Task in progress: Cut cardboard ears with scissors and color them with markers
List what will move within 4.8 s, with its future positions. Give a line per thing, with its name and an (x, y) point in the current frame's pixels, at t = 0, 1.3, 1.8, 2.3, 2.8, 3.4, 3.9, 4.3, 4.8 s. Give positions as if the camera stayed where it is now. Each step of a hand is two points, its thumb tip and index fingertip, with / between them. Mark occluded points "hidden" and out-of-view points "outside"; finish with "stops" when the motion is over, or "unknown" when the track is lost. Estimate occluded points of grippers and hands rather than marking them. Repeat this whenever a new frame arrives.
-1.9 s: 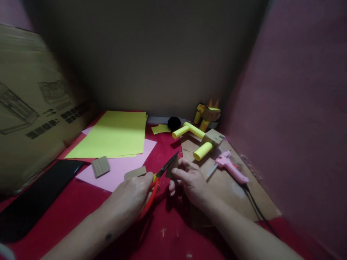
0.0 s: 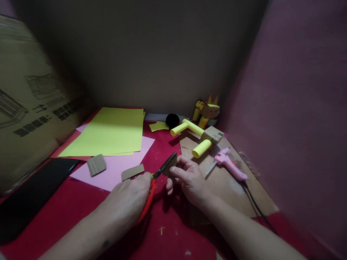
red and yellow handled scissors: (154, 177) hidden (154, 176) (155, 173) (155, 173) (155, 176) (150, 167) (152, 166) (135, 157)
pointed cardboard ear piece: (171, 165) (174, 163) (173, 163) (173, 163) (169, 166) (169, 166) (169, 166) (169, 165) (164, 182)
right hand: (169, 168)/(172, 168) (171, 165)/(174, 164) (172, 165)/(175, 164) (171, 165)/(174, 165) (169, 170)/(170, 171) (168, 171)/(169, 172) (168, 170)/(170, 171) (168, 169)/(167, 170) (166, 171)/(157, 182)

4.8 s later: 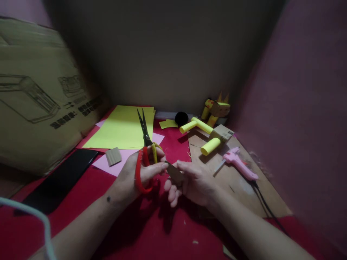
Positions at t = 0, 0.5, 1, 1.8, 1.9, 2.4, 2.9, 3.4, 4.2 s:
red and yellow handled scissors: (148, 149) (147, 148) (159, 157) (168, 171) (168, 171) (168, 171) (167, 172) stops
pointed cardboard ear piece: (174, 173) (175, 162) (187, 153) (193, 152) stops
left hand: (169, 162)/(163, 158) (167, 160)/(161, 155) (165, 168)/(162, 170) (163, 181)/(162, 184) (164, 181)/(162, 185) (164, 179)/(161, 185) (161, 183)/(160, 185) stops
right hand: (177, 164)/(168, 174) (176, 166)/(176, 164) (183, 155)/(184, 155) (186, 155)/(188, 150) stops

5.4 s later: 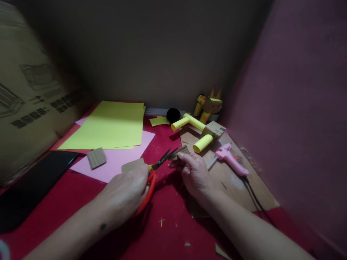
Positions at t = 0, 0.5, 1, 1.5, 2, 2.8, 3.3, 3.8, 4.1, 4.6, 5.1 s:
red and yellow handled scissors: (152, 169) (142, 152) (140, 152) (136, 154) (140, 151) (159, 170) stops
pointed cardboard ear piece: (179, 154) (171, 160) (164, 177) (157, 168) (165, 166) (183, 149) (182, 150) stops
left hand: (151, 178)/(146, 183) (164, 165)/(155, 163) (161, 162)/(155, 162) (158, 159)/(155, 163) (159, 161)/(154, 162) (151, 182)/(152, 184) stops
right hand: (179, 154)/(178, 155) (171, 161)/(174, 159) (162, 170)/(164, 169) (161, 175)/(157, 171) (162, 170)/(163, 168) (179, 152)/(183, 148) (178, 152)/(179, 149) stops

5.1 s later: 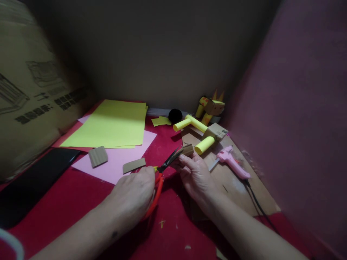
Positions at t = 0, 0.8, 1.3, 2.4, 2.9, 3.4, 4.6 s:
red and yellow handled scissors: (159, 171) (159, 173) (159, 172) (158, 172) (157, 173) (146, 155) (136, 145)
pointed cardboard ear piece: (184, 153) (184, 153) (184, 154) (183, 154) (182, 155) (178, 158) (160, 172)
left hand: (153, 182)/(151, 186) (152, 184)/(152, 188) (153, 183)/(152, 187) (151, 185)/(150, 187) (150, 187)/(150, 187) (155, 166)/(150, 169) (158, 159)/(153, 154)
right hand: (179, 155)/(181, 151) (179, 155)/(181, 150) (178, 154)/(177, 151) (177, 156)/(178, 152) (177, 156)/(177, 152) (177, 158)/(178, 146) (163, 171)/(163, 176)

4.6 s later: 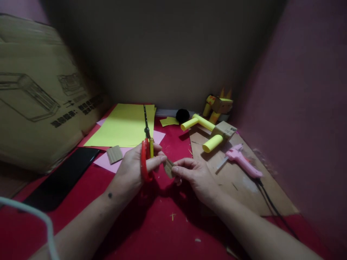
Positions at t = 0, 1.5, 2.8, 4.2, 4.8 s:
red and yellow handled scissors: (147, 143) (162, 149) (160, 150) (169, 167) (170, 167)
pointed cardboard ear piece: (169, 168) (176, 161) (175, 158) (190, 149) (190, 150)
left hand: (167, 156)/(162, 151) (178, 166)/(169, 162) (178, 164)/(169, 159) (165, 175)/(164, 180) (164, 177)/(163, 180)
right hand: (172, 167)/(172, 171) (179, 158)/(179, 164) (190, 147)/(177, 158) (189, 149)/(188, 147) (189, 149)/(187, 148)

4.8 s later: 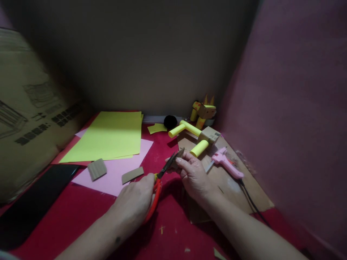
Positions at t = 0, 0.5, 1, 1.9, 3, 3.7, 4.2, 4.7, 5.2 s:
red and yellow handled scissors: (158, 178) (157, 179) (159, 179) (133, 156) (147, 169) (154, 180) stops
pointed cardboard ear piece: (177, 160) (176, 160) (175, 161) (164, 168) (178, 160) (183, 157) stops
left hand: (152, 190)/(152, 192) (155, 189)/(151, 193) (154, 191)/(153, 196) (157, 167)/(149, 164) (153, 181)/(149, 183) (152, 189)/(148, 195) (152, 191)/(148, 197) (154, 193)/(148, 199) (151, 196)/(148, 197)
right hand: (175, 159)/(174, 158) (175, 160)/(175, 158) (174, 161)/(174, 160) (166, 174)/(170, 177) (173, 164)/(175, 163) stops

